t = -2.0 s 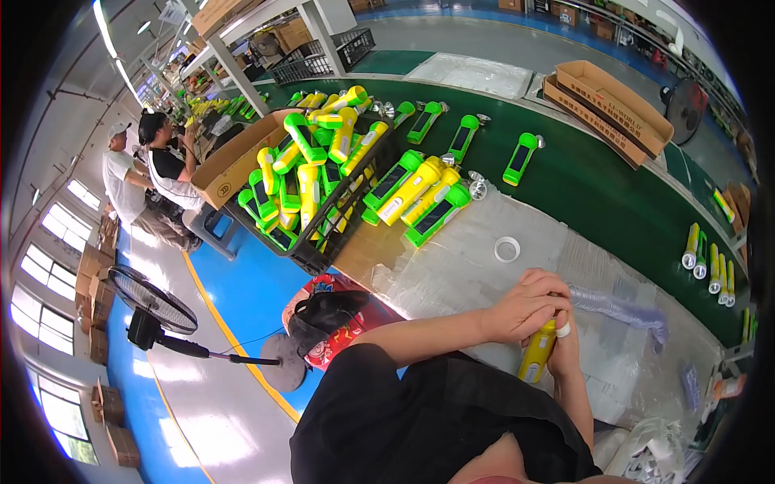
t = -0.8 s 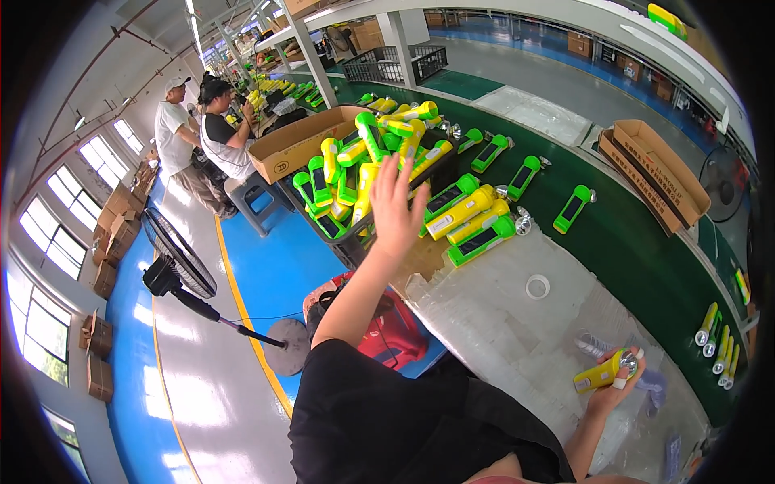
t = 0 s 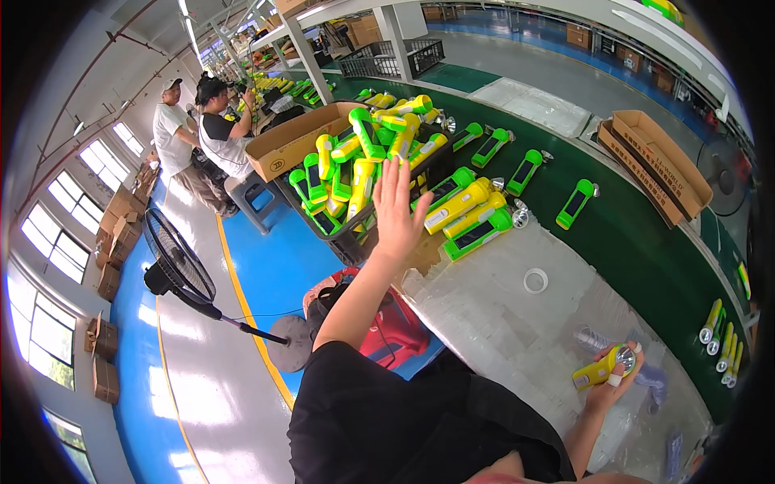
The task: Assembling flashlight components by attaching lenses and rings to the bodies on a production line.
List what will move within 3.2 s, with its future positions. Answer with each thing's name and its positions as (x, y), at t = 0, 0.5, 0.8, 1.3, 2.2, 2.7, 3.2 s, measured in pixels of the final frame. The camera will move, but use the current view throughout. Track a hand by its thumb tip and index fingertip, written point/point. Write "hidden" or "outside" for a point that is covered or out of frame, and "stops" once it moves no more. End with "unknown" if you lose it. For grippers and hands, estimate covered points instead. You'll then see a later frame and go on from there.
yellow and green flashlight: (602, 369) (602, 370) (603, 371) (595, 356) (585, 362) (579, 367) (579, 368)
left hand: (431, 194)/(408, 159) (424, 193)/(405, 162) (433, 190)/(409, 160) (593, 343)/(610, 300) (589, 358)/(615, 340) (577, 364)/(601, 364) (572, 368)/(592, 373)
right hand: (623, 363)/(629, 340) (620, 364)/(628, 340) (619, 368)/(627, 342) (596, 357)/(605, 330) (574, 367)/(589, 339) (563, 375)/(583, 338) (560, 376)/(578, 344)

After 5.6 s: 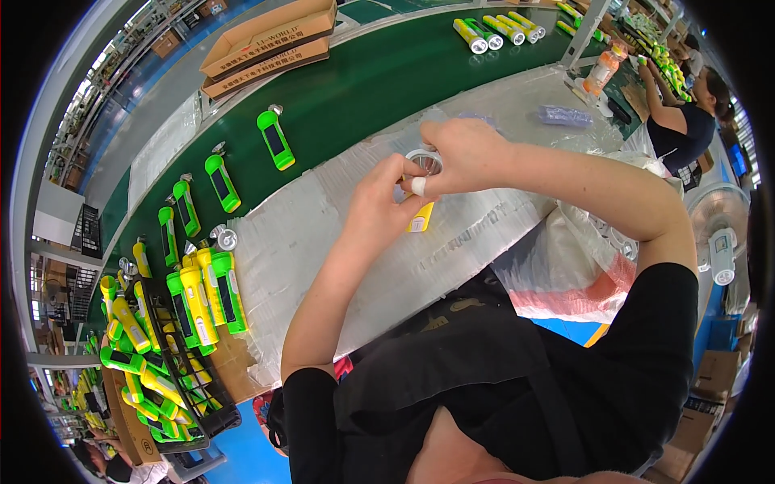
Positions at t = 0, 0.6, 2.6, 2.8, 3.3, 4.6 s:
yellow and green flashlight: (421, 206) (420, 202) (395, 67) (497, 54) stops
white plastic ring: (423, 165) (421, 161) (393, 71) (514, 67) stops
bunch of white plastic rings: hidden hidden hidden hidden (610, 231) (593, 225)
left hand: (435, 195)/(418, 175) (433, 187)/(415, 168) (444, 70)/(429, 37) (563, 143)/(567, 108) (579, 242)/(610, 209) (583, 229)/(589, 223)
right hand: (417, 186)/(440, 150) (419, 178)/(443, 142) (613, 202)/(622, 191) (639, 211)/(656, 202) (622, 259)/(631, 217) (598, 247)/(597, 215)

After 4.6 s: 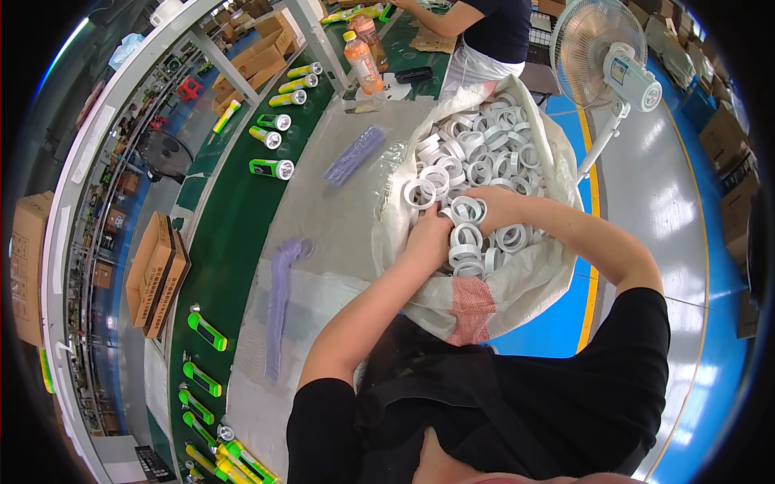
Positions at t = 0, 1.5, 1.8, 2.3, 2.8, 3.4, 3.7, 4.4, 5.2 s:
yellow and green flashlight: (207, 330) (207, 330) (207, 330) (207, 330) (207, 330) (207, 330) (213, 297) (234, 294) (294, 385)
bunch of white plastic rings: (460, 220) (450, 161) (297, 236) (253, 430) (255, 439) (248, 441) stops
left hand: (453, 234)/(456, 220) (453, 186)/(442, 153) (313, 250)/(294, 222) (273, 428)/(251, 421) (282, 449)/(259, 438) (271, 451)/(256, 444) (264, 449)/(250, 444) (280, 374)/(263, 366) (236, 403)/(229, 390)
right hand: (481, 235)/(460, 203) (484, 172)/(445, 149) (320, 236)/(290, 213) (269, 419)/(250, 419) (270, 412)/(253, 423) (245, 421)/(238, 416) (211, 322)/(200, 302) (196, 313)/(207, 297) (276, 408)/(262, 379)

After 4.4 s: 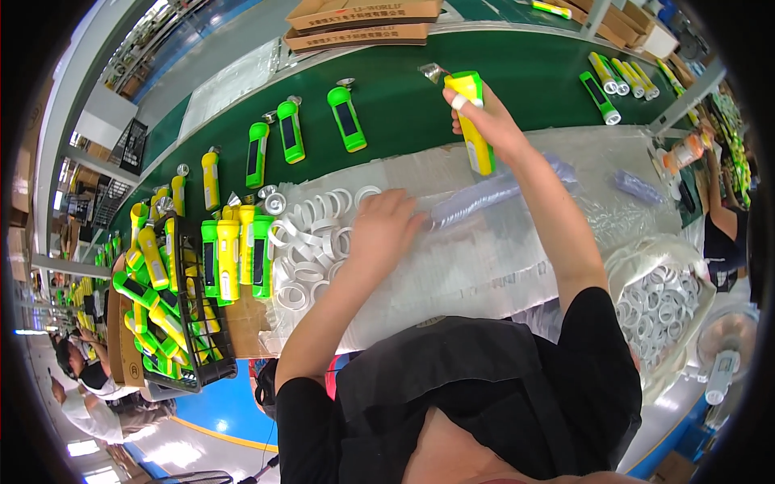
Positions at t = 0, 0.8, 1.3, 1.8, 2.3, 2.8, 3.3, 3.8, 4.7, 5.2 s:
yellow and green flashlight: (471, 121) (435, 268) (448, 307) (454, 287) (435, 302) (433, 302) (437, 254) (436, 265) (461, 265) (453, 272)
white plastic ring: hidden hidden hidden hidden (363, 207) (363, 207) (368, 186) (418, 234) (474, 241) (469, 239)
left hand: (421, 224)/(413, 199) (389, 215)/(392, 192) (457, 302)/(463, 234) (420, 248)/(414, 207) (413, 283)/(429, 251) (415, 273)/(434, 246) (376, 198)/(379, 169) (425, 263)/(427, 232) (482, 262)/(478, 232) (473, 251)/(469, 224)
right hand: (445, 89)/(454, 89) (415, 264)/(430, 220) (436, 280)/(424, 250) (447, 261)/(432, 244) (420, 284)/(404, 260) (420, 275)/(407, 250) (425, 239)/(421, 212) (425, 245)/(417, 213) (498, 246)/(478, 222) (466, 264)/(468, 217)

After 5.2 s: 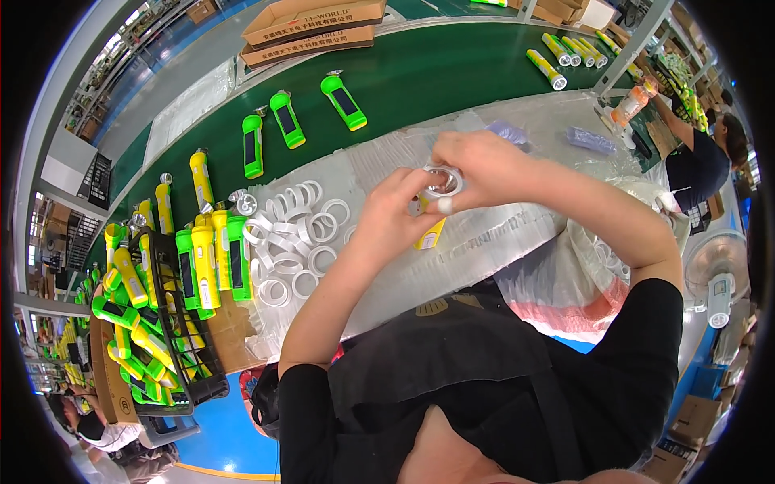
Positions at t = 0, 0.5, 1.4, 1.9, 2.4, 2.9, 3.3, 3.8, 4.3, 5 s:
yellow and green flashlight: (432, 221) (433, 223) (428, 105) (536, 48) stops
yellow and green flashlight: (344, 103) (344, 103) (344, 103) (390, 106) (409, 243) (432, 255) (460, 238) (428, 254) (422, 200) (420, 205)
white plastic ring: (442, 181) (444, 182) (461, 91) (552, 58) stops
white plastic ring: hidden hidden hidden hidden hidden hidden hidden (338, 207) (360, 197) (399, 181)
left hand: (447, 208)/(438, 181) (450, 207)/(443, 181) (413, 121)/(394, 95) (407, 132)/(404, 107) (367, 175)/(386, 175) (399, 210)/(384, 181) (396, 207)/(384, 175) (394, 250)/(404, 218) (372, 230)/(362, 186) (405, 218)/(399, 188)
right hand: (442, 215)/(437, 173) (437, 203)/(452, 170) (454, 78)/(449, 76) (409, 80)/(416, 98) (396, 231)/(372, 217) (419, 218)/(403, 207) (445, 209)/(426, 202) (402, 247)/(388, 233) (422, 184)/(406, 165) (402, 205)/(392, 176)

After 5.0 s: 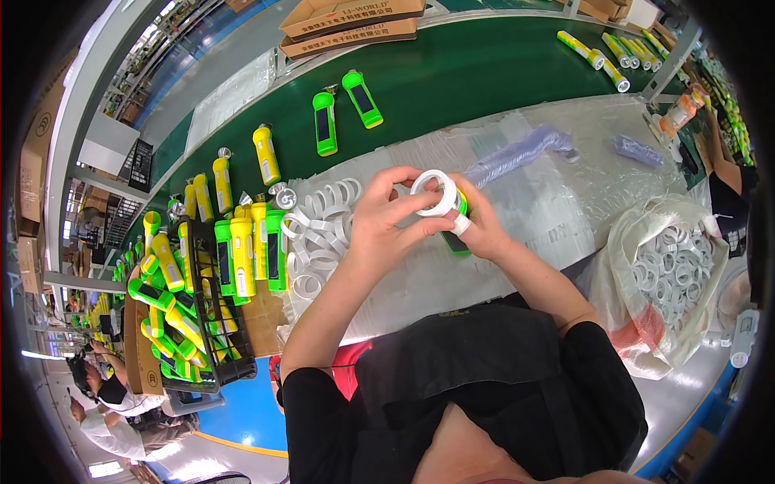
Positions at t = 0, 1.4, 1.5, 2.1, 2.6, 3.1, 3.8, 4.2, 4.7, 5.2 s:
yellow and green flashlight: (453, 223) (479, 248) (480, 242) (466, 207) (522, 43) (572, 41) stops
yellow and green flashlight: (362, 99) (362, 99) (362, 99) (362, 99) (389, 88) (463, 155) (447, 288) (484, 255) (458, 264) (450, 228)
white plastic ring: (434, 194) (482, 191) (484, 188) (508, 174) (540, 61) (596, 63) stops
left hand: (442, 226)/(438, 195) (485, 213)/(478, 185) (489, 213)/(481, 185) (486, 252)/(491, 225) (417, 111)/(401, 91) (458, 180)/(445, 151) (435, 266)/(452, 233) (444, 210)/(430, 181) (431, 247)/(441, 213) (416, 226)/(412, 182)
right hand: (440, 213)/(432, 180) (482, 219)/(475, 172) (490, 197)/(490, 158) (493, 180)/(476, 156) (531, 56)/(544, 49) (468, 107)/(447, 121) (429, 254)/(420, 231) (485, 221)/(466, 207) (440, 242)/(427, 226) (453, 213)/(435, 188)

